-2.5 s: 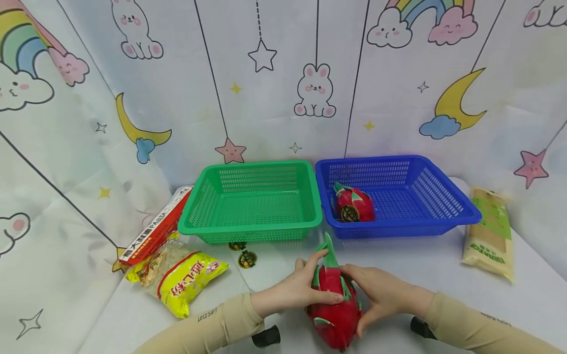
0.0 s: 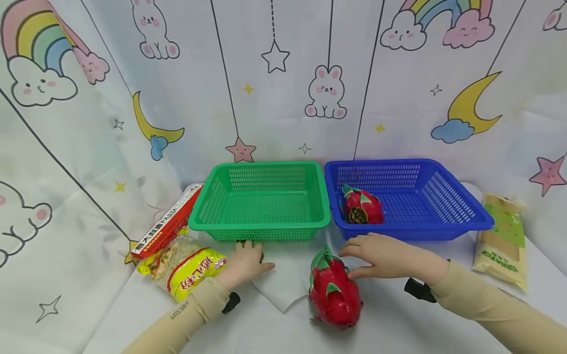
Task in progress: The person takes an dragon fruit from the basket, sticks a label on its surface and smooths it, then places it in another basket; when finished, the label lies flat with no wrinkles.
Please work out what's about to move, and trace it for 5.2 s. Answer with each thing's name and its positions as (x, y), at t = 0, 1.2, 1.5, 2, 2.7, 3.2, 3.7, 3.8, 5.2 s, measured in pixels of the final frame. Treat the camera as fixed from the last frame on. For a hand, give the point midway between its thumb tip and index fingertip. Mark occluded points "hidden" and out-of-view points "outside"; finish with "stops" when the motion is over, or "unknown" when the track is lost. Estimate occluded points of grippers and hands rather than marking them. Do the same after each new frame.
white sticker backing sheet: (274, 281) (269, 297) (266, 302) (273, 306) (283, 307) (283, 306) (285, 303) (284, 303) (272, 295)
round black and gold label: hidden (264, 265) (277, 272) (284, 275) (296, 268) (296, 267) (295, 266) (294, 267) (295, 271)
left hand: (268, 263) (265, 261) (272, 268) (281, 273) (289, 264) (288, 259) (286, 259) (284, 259) (270, 270)
right hand: (346, 269) (314, 271) (310, 273) (304, 271) (299, 264) (301, 259) (303, 261) (304, 261) (307, 266)

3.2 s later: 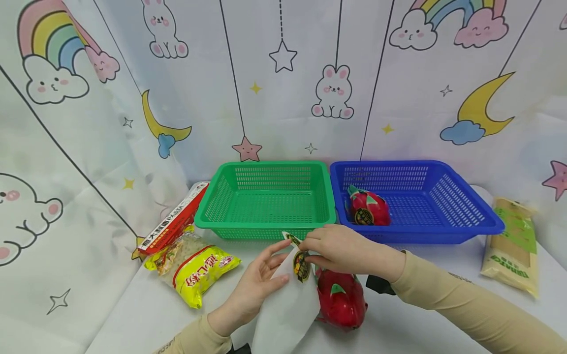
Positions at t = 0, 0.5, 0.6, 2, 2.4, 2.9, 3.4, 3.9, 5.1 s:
red dragon fruit: (341, 299) (341, 299) (341, 299) (341, 299) (341, 299) (341, 299) (341, 299) (340, 297) (319, 283)
white sticker backing sheet: (288, 305) (290, 305) (290, 305) (276, 296) (276, 302) (271, 296) (271, 300) (268, 280) (268, 280)
round black and gold label: (301, 266) (300, 265) (298, 266) (300, 270) (301, 269) (305, 266) (315, 262) (324, 258) (330, 278)
left hand: (292, 259) (291, 259) (289, 258) (274, 269) (268, 280) (261, 285) (273, 278) (335, 284) (306, 284)
right hand: (306, 259) (308, 261) (309, 261) (312, 265) (313, 265) (318, 263) (328, 260) (338, 255) (341, 274)

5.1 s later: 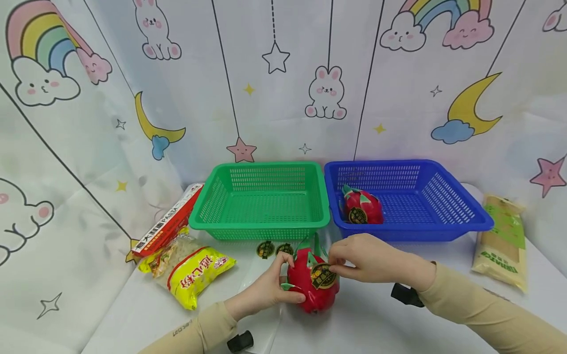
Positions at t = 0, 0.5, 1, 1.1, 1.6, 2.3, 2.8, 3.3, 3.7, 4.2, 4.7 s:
round black and gold label: (324, 276) (320, 284) (325, 281) (325, 281) (321, 290) (319, 290) (319, 290) (318, 290) (319, 293) stops
left hand: (301, 283) (299, 284) (302, 287) (302, 286) (306, 295) (309, 293) (311, 293) (308, 293) (308, 287) (308, 286) (313, 278)
right hand: (335, 272) (332, 279) (334, 275) (334, 276) (329, 284) (328, 285) (332, 281) (328, 274) (325, 269) (322, 275) (320, 269)

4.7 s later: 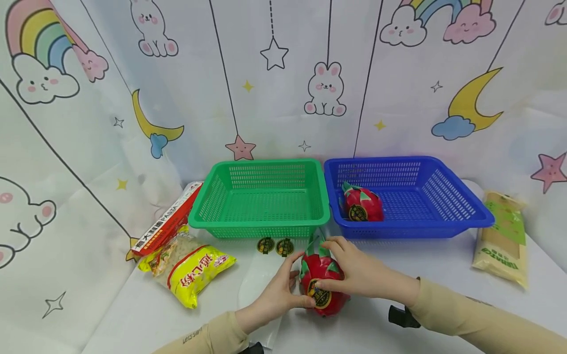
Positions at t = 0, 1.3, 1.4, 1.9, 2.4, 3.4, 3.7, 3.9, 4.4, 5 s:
red dragon fruit: (322, 283) (323, 283) (323, 283) (323, 284) (322, 283) (323, 284) (328, 288) (333, 296) (339, 295) (342, 250)
round black and gold label: (319, 293) (320, 294) (319, 295) (320, 295) (319, 293) (320, 296) (328, 303) (333, 314) (339, 318) (339, 269)
left hand: (313, 276) (317, 273) (318, 270) (319, 268) (318, 282) (312, 286) (318, 289) (323, 295) (324, 293) (327, 250)
right hand: (320, 268) (319, 265) (318, 266) (319, 276) (320, 277) (331, 287) (335, 293) (338, 301) (343, 301) (348, 259)

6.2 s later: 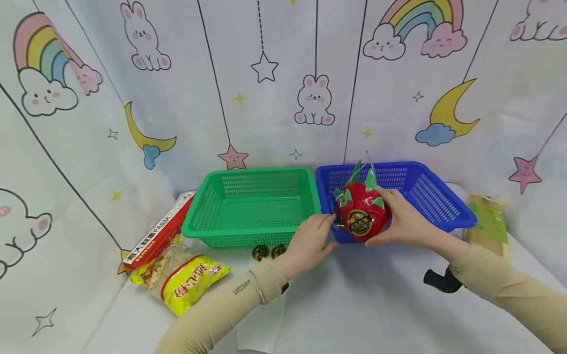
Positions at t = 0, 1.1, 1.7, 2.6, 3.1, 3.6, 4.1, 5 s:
red dragon fruit: (363, 208) (388, 191) (398, 198) (398, 204) (392, 207) (391, 207) (391, 208) (397, 209)
round black and gold label: (359, 222) (381, 200) (390, 207) (384, 211) (379, 214) (377, 215) (378, 215) (385, 217)
right hand: (370, 214) (394, 193) (399, 200) (393, 205) (388, 207) (387, 206) (389, 205) (390, 201)

